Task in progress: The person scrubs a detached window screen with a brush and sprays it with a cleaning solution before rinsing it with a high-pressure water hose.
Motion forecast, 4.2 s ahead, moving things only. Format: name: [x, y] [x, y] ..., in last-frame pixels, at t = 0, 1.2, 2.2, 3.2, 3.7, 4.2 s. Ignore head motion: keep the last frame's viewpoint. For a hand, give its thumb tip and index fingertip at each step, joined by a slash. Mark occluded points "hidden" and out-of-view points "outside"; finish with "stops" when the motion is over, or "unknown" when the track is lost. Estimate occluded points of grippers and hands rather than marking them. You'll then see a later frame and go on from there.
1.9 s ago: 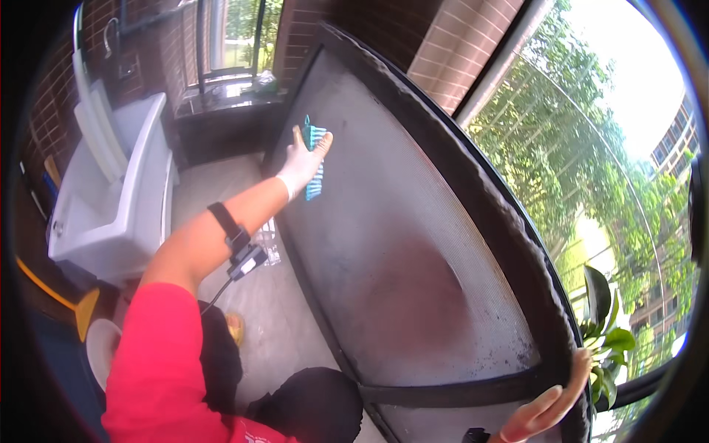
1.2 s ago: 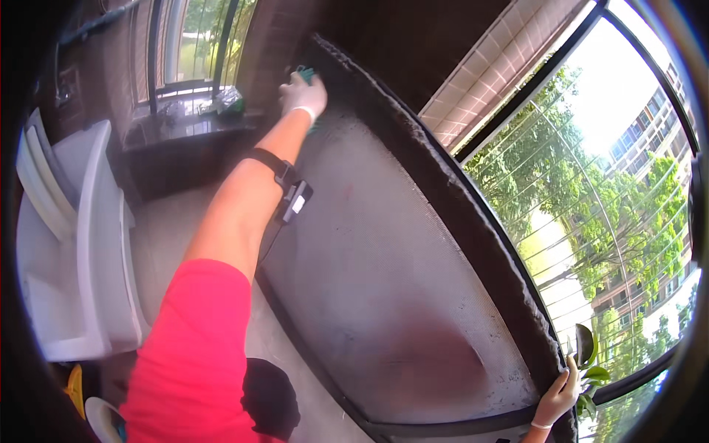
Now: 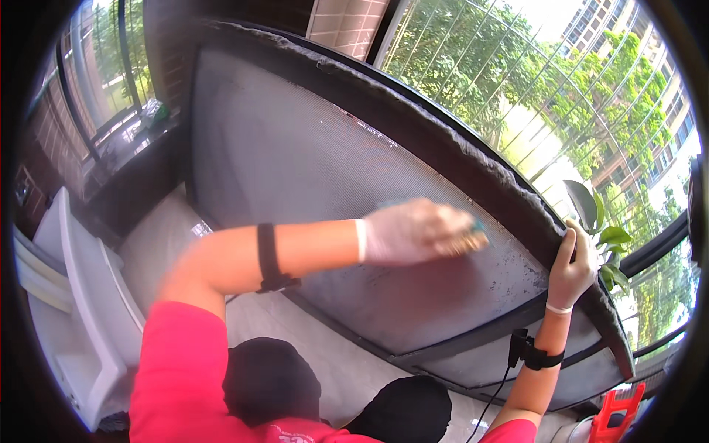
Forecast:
teal scrub brush: [445, 227] [529, 276] [262, 164] [200, 112] [184, 77] [180, 201]
left hand: [440, 239]/[475, 231] [517, 292]/[535, 291] [278, 173]/[259, 153] [214, 118]/[199, 103] [187, 87]/[176, 77] [181, 201]/[171, 196]
right hand: [573, 228]/[572, 222] [573, 249]/[576, 224] [595, 239]/[587, 223] [607, 243]/[613, 234] [605, 241]/[612, 231] unknown

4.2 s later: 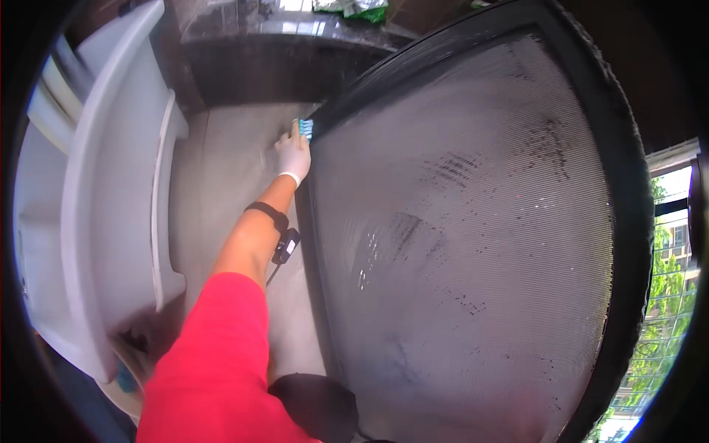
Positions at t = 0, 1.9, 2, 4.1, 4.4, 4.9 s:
teal scrub brush: [304, 130] [319, 369] [318, 364] [389, 318] [358, 264] [378, 406]
left hand: [305, 132]/[297, 114] [313, 367]/[332, 357] [308, 369]/[329, 359] [379, 319]/[411, 306] [375, 268]/[370, 243] [396, 397]/[387, 400]

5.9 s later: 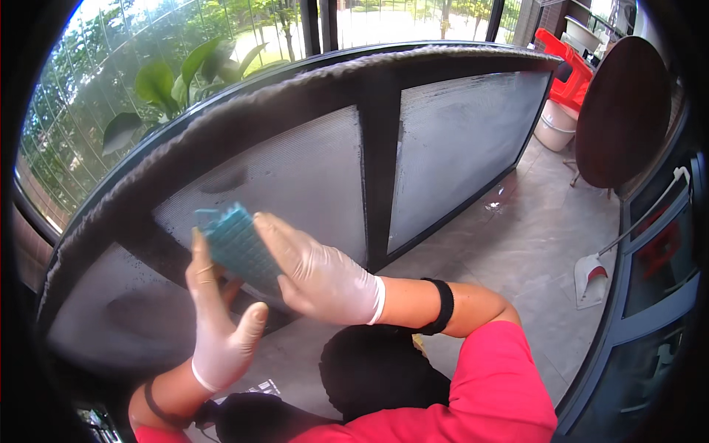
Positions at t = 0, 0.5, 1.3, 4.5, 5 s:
teal scrub brush: [244, 250] [304, 137] [486, 122] [382, 272] [371, 149]
left hand: [265, 307]/[199, 230] [236, 98]/[233, 28] [220, 96]/[210, 82] unknown
right hand: [276, 281]/[262, 213] [318, 161]/[331, 97] [468, 119]/[493, 122] [386, 275]/[400, 258] [364, 187]/[389, 141]

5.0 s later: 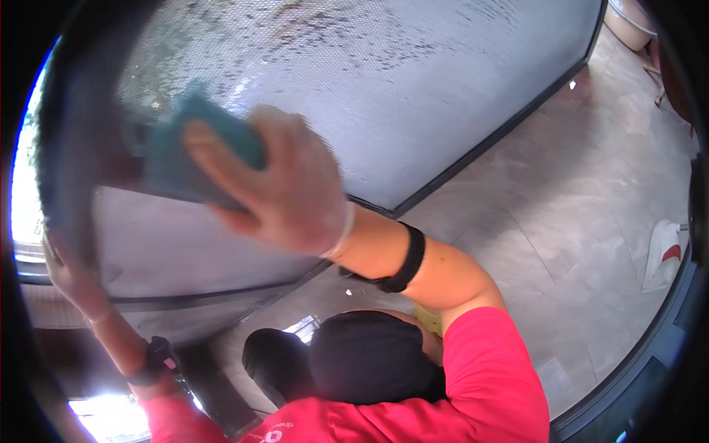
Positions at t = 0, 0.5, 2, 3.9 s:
teal scrub brush: [205, 153] [250, 157] outside outside
left hand: [54, 226]/[48, 214] [62, 214]/[60, 202] [102, 245]/[104, 232] unknown
right hand: [236, 199]/[215, 129] [263, 188]/[243, 134] outside [516, 1]/outside

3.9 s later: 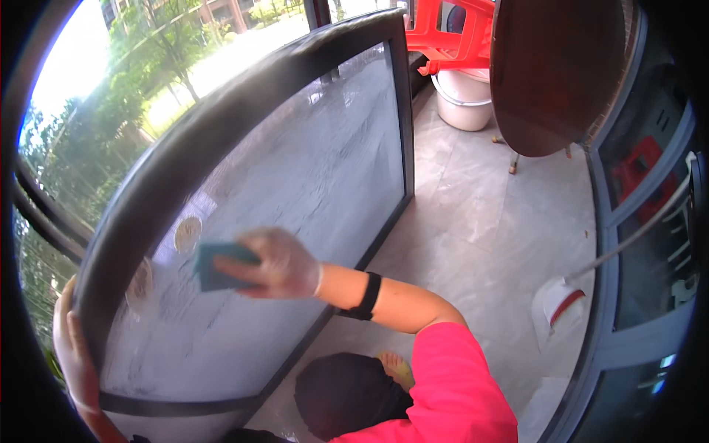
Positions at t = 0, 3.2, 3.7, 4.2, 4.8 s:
teal scrub brush: [230, 267] [383, 253] [342, 323] [375, 71] [366, 52]
right hand: [247, 285]/[222, 258] [384, 246]/[393, 234] [343, 319]/[349, 309] [374, 72]/[397, 64] [362, 59]/[385, 52]

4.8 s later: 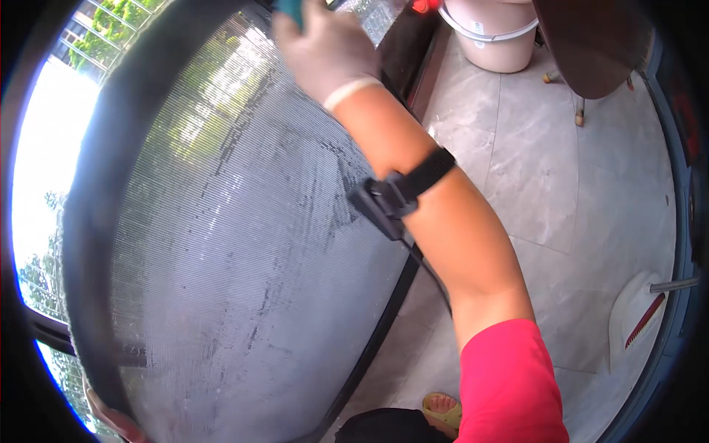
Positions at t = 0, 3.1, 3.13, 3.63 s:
teal scrub brush: [291, 11] [408, 387] [409, 386] [422, 352]
right hand: [286, 27]/outside [402, 377]/[403, 387] [407, 377]/[410, 387] [437, 362]/[450, 352]

